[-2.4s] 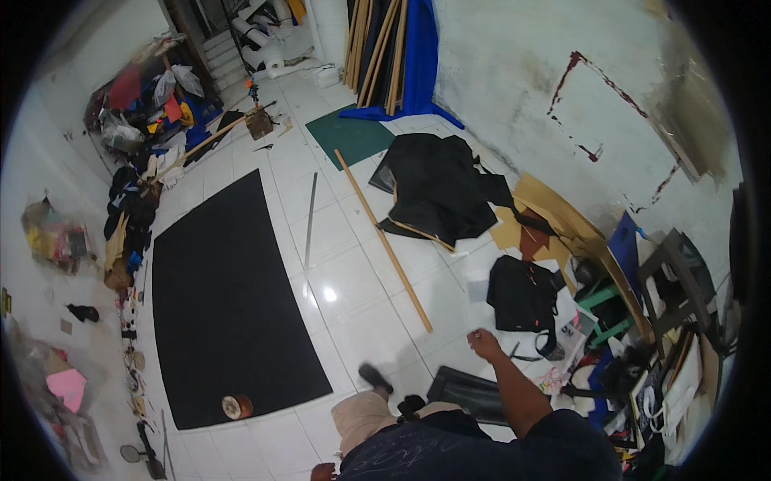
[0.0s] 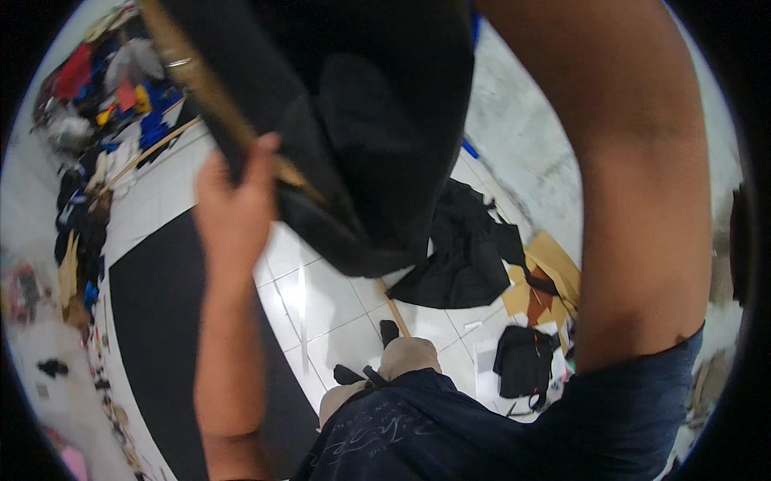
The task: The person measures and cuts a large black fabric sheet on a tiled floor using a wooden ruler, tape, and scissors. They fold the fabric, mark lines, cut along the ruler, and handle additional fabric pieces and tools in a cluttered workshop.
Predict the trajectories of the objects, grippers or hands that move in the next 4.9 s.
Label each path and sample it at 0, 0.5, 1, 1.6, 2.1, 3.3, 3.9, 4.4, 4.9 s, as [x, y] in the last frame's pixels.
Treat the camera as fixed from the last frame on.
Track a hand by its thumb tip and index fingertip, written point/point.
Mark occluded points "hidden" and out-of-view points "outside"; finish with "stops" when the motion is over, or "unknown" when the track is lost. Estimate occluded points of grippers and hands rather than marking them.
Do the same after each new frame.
large black fabric sheet with tan edge: [355, 120] hidden hidden hidden [128, 419] hidden hidden [113, 363] [103, 373]

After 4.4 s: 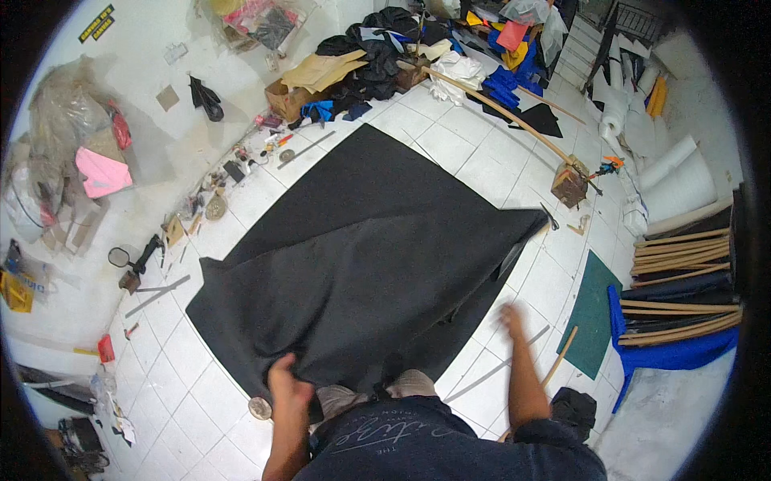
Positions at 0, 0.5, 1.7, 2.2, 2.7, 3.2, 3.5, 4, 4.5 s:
large black fabric sheet with tan edge: [361, 295] [335, 290] [353, 354] [347, 326] [382, 167] [123, 424] [231, 395] [306, 354] [311, 344]
left hand: [293, 354]/[299, 342] [361, 328]/[360, 316] [215, 333]/[224, 330] [221, 270]/[232, 272] outside [43, 165]/[55, 146] [136, 309]/[145, 306] [230, 352]/[227, 354] [244, 351]/[249, 351]
right hand: [506, 295]/[499, 299] [401, 318]/[391, 316] [405, 475]/[397, 468] [440, 433]/[436, 426] unknown

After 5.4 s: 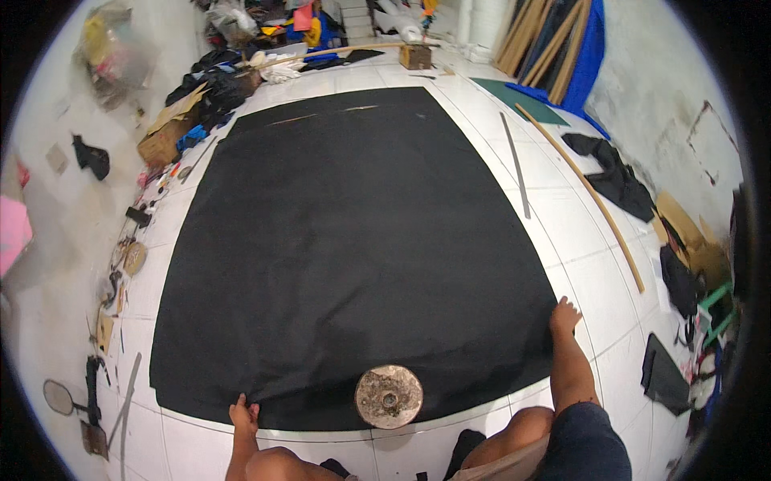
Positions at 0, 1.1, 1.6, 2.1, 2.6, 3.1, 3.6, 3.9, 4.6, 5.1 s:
large black fabric sheet with tan edge: [349, 247] [375, 273] [381, 285] [407, 274] [407, 273] [411, 279] [410, 288] [412, 287] [321, 307] [320, 301]
round red can weight: [389, 397] [425, 461] [431, 454] stops
left hand: [241, 393]/[241, 397] [249, 392]/[256, 395] [244, 391]/[250, 394] [251, 391]/[256, 403] [260, 396]/[264, 409] [263, 395]/[267, 408] [263, 397]/[267, 410] [256, 406]/[260, 419] [233, 419]/[237, 427] [234, 416]/[223, 424]
right hand: [557, 307]/[561, 301] [422, 473]/[413, 453] [464, 406]/[470, 403] [543, 339]/[545, 340] [555, 348]/[559, 349] [559, 350]/[561, 348] [560, 355]/[561, 355] [559, 350]/[560, 349] [493, 391]/[497, 368] [498, 395]/[502, 365]

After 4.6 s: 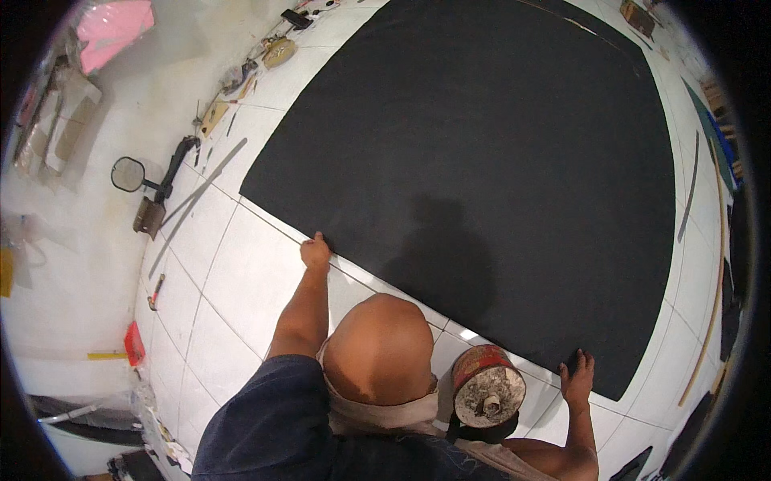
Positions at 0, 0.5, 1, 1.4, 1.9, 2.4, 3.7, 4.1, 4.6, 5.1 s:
large black fabric sheet with tan edge: [482, 168] [484, 162] [521, 172] stops
round red can weight: [487, 387] [487, 387] [487, 385] [488, 385] [545, 348] [544, 290] [551, 300] [625, 375] [622, 445] [649, 461]
left hand: [318, 233]/[317, 243] [320, 231]/[304, 233] [395, 289]/[403, 243] [393, 291]/[408, 243] [392, 287]/[404, 237] [387, 290]/[404, 241] [388, 287]/[403, 238] [382, 284]/[396, 234] [372, 277]/[386, 230] [610, 282]/[602, 262]
right hand: [562, 366]/[582, 348] [564, 373]/[587, 349] [479, 414]/[470, 383] [483, 401]/[480, 380] [526, 354]/[532, 323] [527, 296]/[538, 275] [518, 299]/[528, 279] [597, 372]/[606, 366] [605, 458]/[609, 461] outside

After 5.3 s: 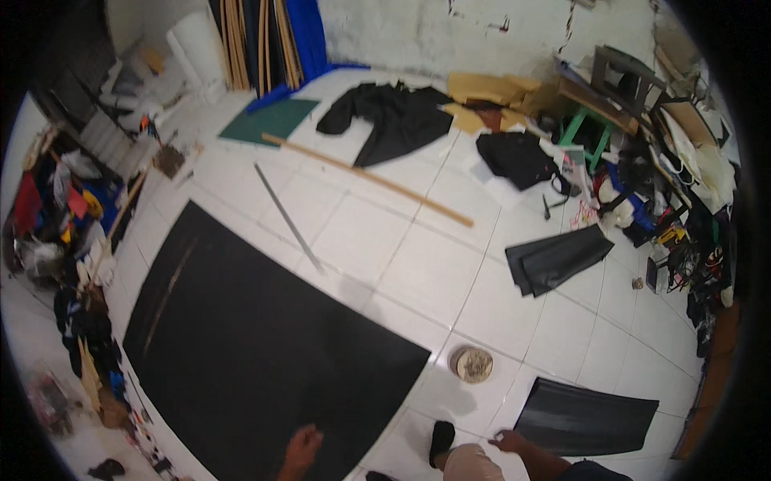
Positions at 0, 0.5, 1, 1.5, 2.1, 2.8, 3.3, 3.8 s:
smaller black fabric piece: [388, 118] [388, 118] [388, 118] [393, 113] [376, 59] outside [194, 48] [148, 71]
left hand: [323, 435]/[320, 429] [312, 386]/[312, 388] [267, 211]/[272, 220] [297, 305]/[305, 320] [308, 194]/[312, 206] outside unknown
right hand: [490, 443]/[501, 437] [496, 324]/[502, 329] [411, 206]/[419, 214] [383, 164]/[393, 171] [392, 25]/[392, 30] outside unknown

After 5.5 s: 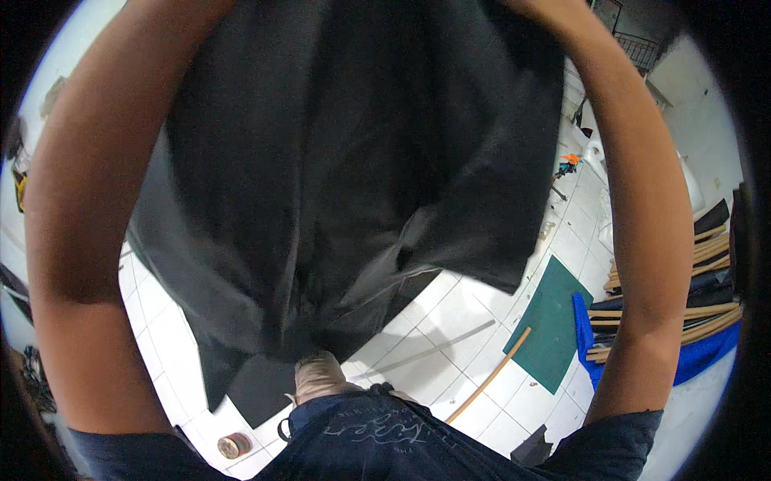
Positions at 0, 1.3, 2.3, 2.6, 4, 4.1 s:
smaller black fabric piece: [343, 180] [360, 65] [422, 100] [418, 97] [585, 262] [582, 262]
left hand: outside [286, 16]/[285, 11] [334, 168]/[341, 150] [308, 157]/[313, 150] [369, 232]/[365, 238] [368, 235]/[364, 240]
right hand: outside [496, 61]/[505, 48] [521, 42]/[531, 44] [556, 57]/[565, 54] [687, 201]/[695, 204] [676, 199]/[684, 200]

